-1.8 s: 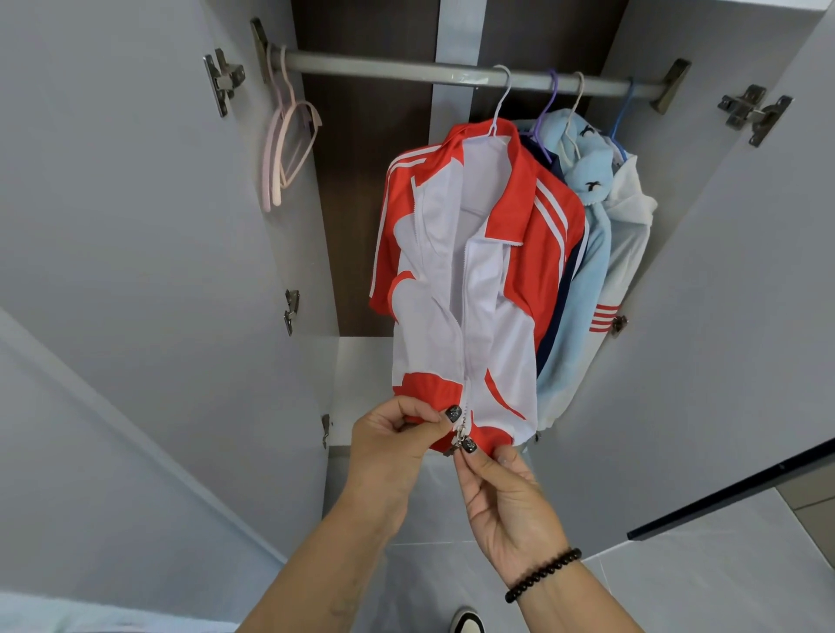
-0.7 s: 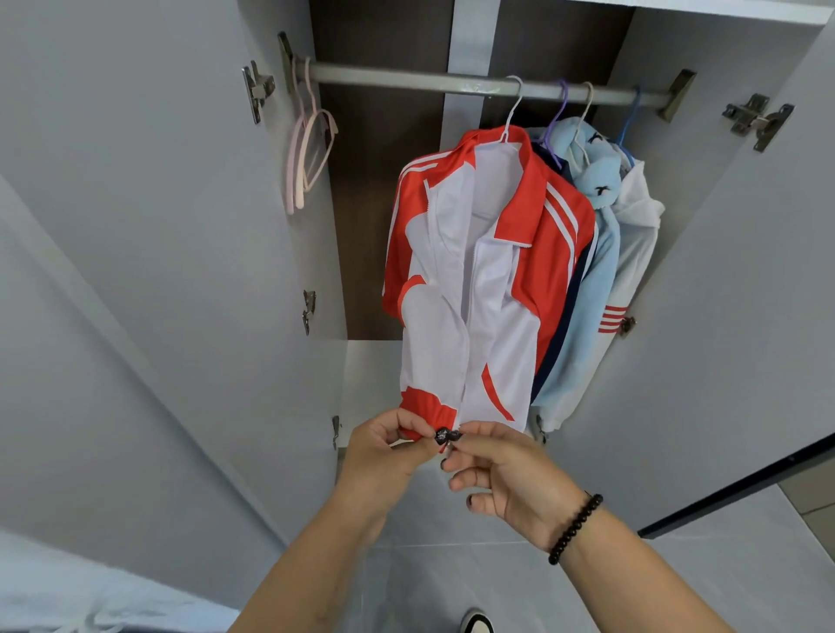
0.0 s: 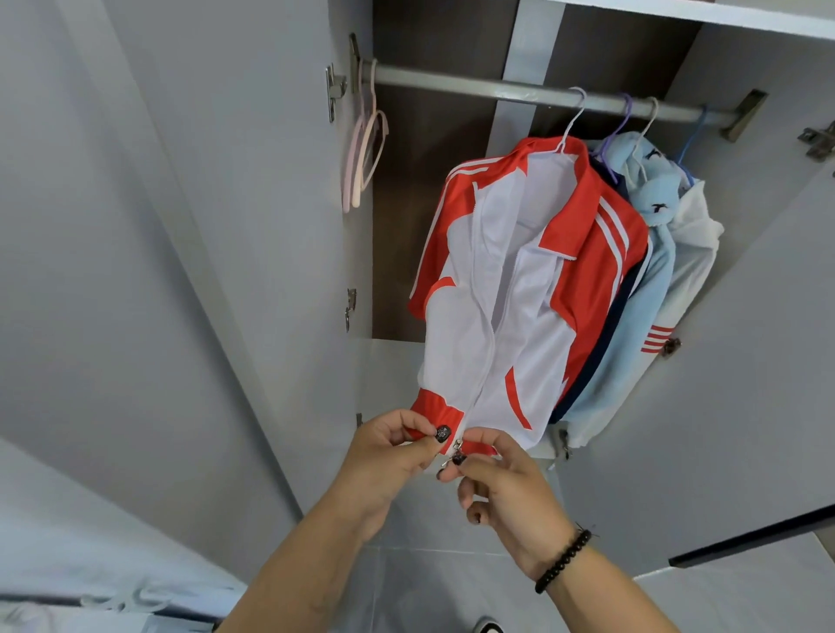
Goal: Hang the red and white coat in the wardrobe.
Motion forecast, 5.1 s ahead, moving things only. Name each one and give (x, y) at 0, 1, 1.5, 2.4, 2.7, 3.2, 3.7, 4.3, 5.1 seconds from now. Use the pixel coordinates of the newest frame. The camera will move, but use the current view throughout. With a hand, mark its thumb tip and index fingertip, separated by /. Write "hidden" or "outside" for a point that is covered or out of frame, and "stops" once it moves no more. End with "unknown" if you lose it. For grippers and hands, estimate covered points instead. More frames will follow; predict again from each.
red and white coat: (515, 281) (526, 252) (536, 248) (561, 244) (553, 245) (547, 225) (538, 213) (541, 196) (543, 216)
left hand: (441, 441)/(439, 433) (461, 401)/(460, 392) (456, 393)/(455, 386) (522, 337)/(515, 345) (500, 354)/(496, 357) (523, 283)/(517, 285) (501, 282)/(492, 281) (503, 254)/(501, 254) (505, 246)/(499, 254)
right hand: (455, 471)/(454, 443) (495, 397)/(478, 402) (514, 340)/(500, 346) (544, 302)/(537, 309) (565, 277)/(554, 280) (530, 277)/(519, 283) (531, 235)/(523, 239) (531, 214)/(527, 218) (547, 176)/(538, 182)

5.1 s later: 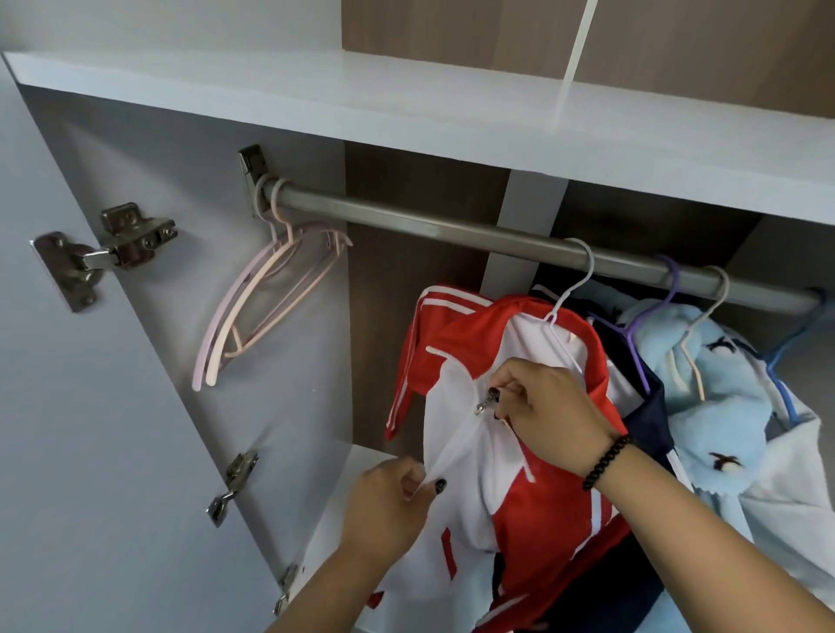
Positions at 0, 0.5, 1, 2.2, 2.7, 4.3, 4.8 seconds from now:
red and white coat: (498, 450) (492, 465) (503, 418) (518, 442) (513, 442) (512, 442) (490, 454)
left hand: (437, 476)/(421, 493) (427, 496)/(434, 492) (474, 392)/(483, 384) (464, 424)/(483, 427) (477, 412)/(489, 413) unknown
right hand: (510, 388)/(491, 396) (509, 399)/(499, 406) (524, 441)/(510, 440) (497, 405)/(486, 413) (500, 404)/(488, 407) (621, 369)/(622, 378) (562, 385)/(570, 396)

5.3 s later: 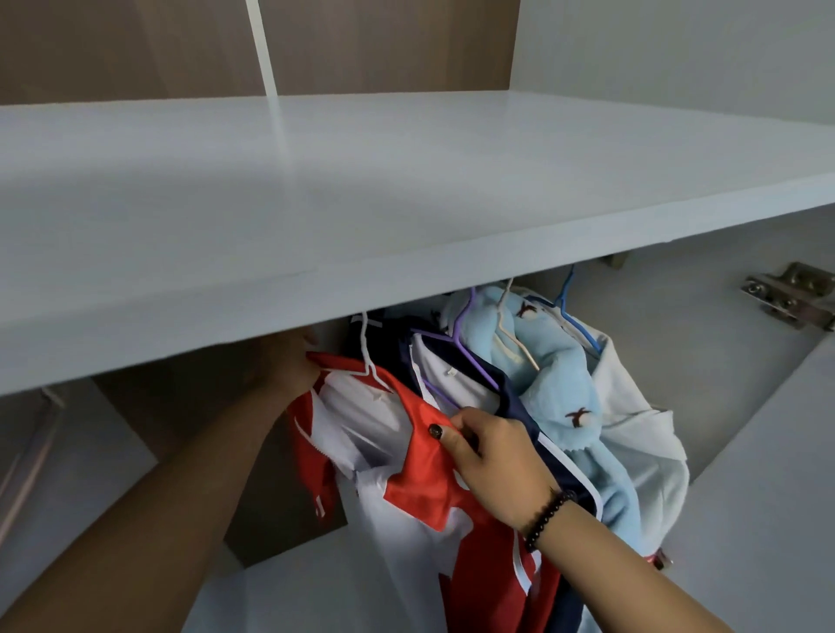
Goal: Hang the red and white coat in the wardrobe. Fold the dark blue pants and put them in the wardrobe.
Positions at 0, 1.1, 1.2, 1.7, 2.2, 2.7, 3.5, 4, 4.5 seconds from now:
red and white coat: (424, 502) (437, 498) (441, 502) (431, 485) stops
left hand: (308, 365)/(316, 349) (461, 497)/(445, 448) (478, 524)/(462, 471) outside outside unknown
right hand: (435, 425)/(451, 443) (536, 515)/(546, 530) (550, 541)/(549, 543) outside unknown

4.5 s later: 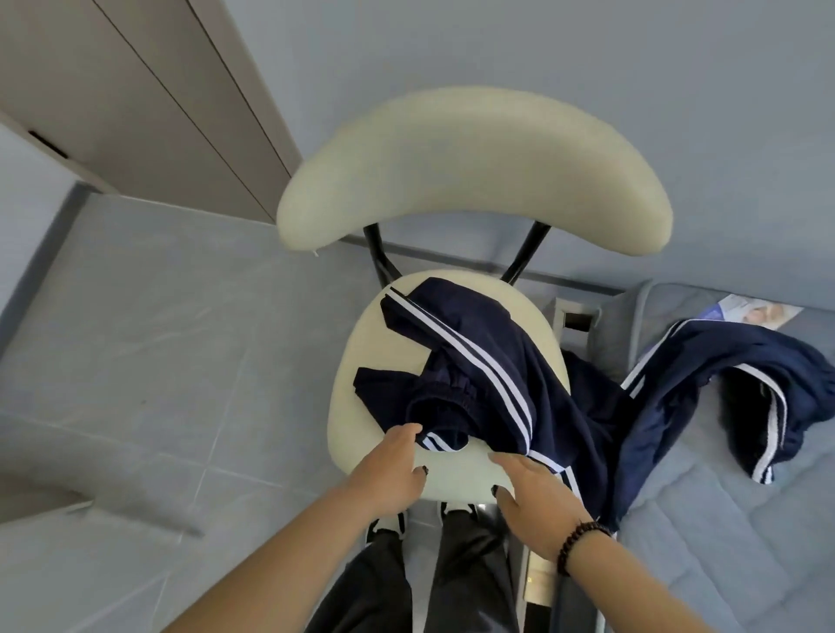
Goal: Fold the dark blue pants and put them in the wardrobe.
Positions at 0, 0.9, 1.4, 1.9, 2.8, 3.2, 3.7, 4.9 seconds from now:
dark blue pants with white stripes: (535, 398) (504, 386) (493, 487) outside hidden hidden hidden hidden
left hand: (426, 461)/(419, 416) (439, 416)/(433, 391) (322, 448)/(331, 414) unknown
right hand: (493, 481)/(486, 441) (573, 471)/(519, 415) (532, 387)/(497, 372) unknown

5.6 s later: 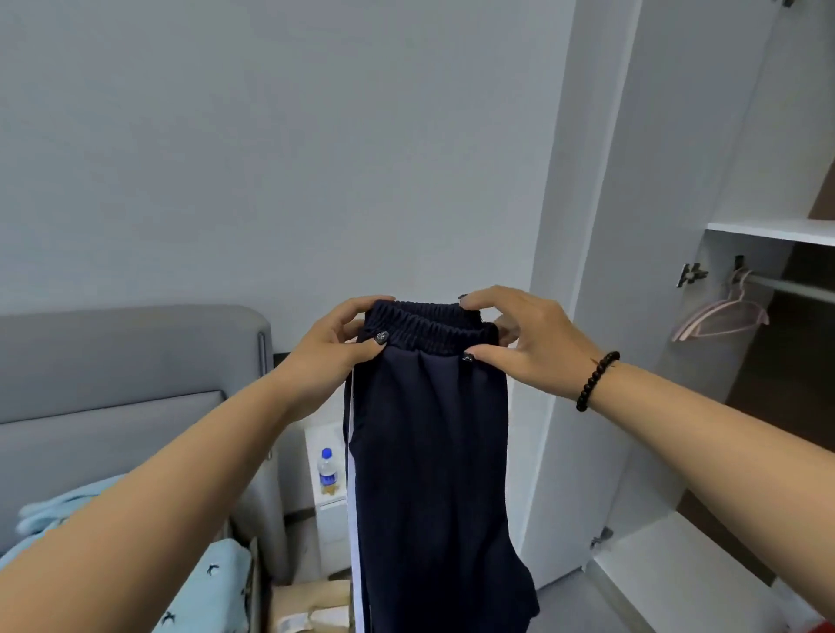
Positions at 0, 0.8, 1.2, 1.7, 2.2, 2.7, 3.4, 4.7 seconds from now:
dark blue pants with white stripes: (433, 470) (251, 428) (228, 402) (135, 372) outside outside outside outside
left hand: (383, 341)/(397, 305) (250, 371)/(244, 366) (212, 319)/(218, 316) (82, 282)/(84, 268) outside outside outside outside
right hand: (468, 350)/(459, 310) (304, 355)/(298, 343) (248, 341)/(262, 283) (134, 270)/(148, 257) outside outside outside outside

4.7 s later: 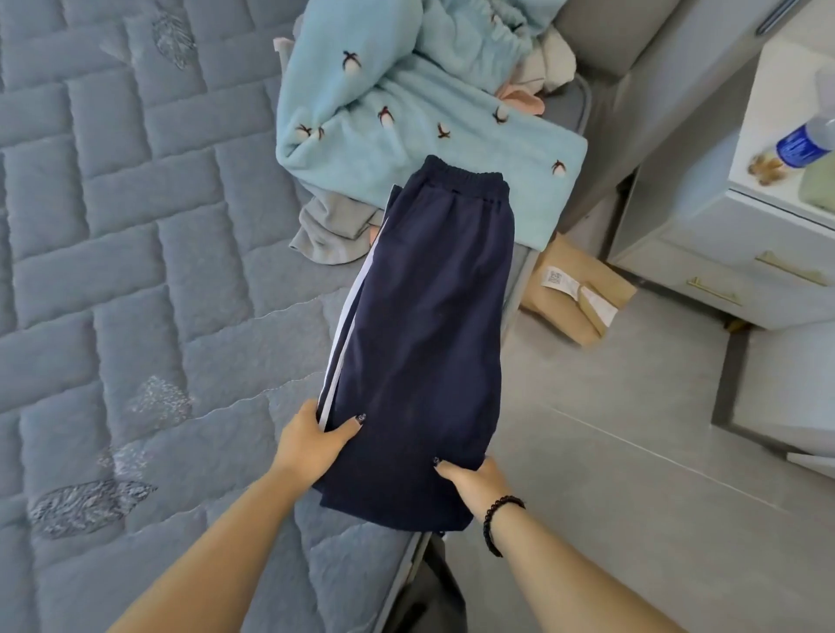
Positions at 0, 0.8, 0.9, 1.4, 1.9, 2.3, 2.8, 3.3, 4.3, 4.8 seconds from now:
dark blue pants with white stripes: (420, 352) (453, 269) (460, 253) (449, 253) (450, 306) (482, 364) (797, 480) hidden hidden hidden
left hand: (361, 418)/(340, 411) (381, 284)/(372, 264) (390, 208)/(397, 210) (437, 269)/(375, 258) (430, 321)/(410, 325) (462, 383)/(444, 373) (798, 483)/(732, 438) unknown
right hand: (432, 465)/(438, 455) (537, 322)/(539, 319) (552, 235)/(540, 244) (482, 299)/(505, 291) (485, 305)/(484, 325) (531, 395)/(525, 386) outside unknown

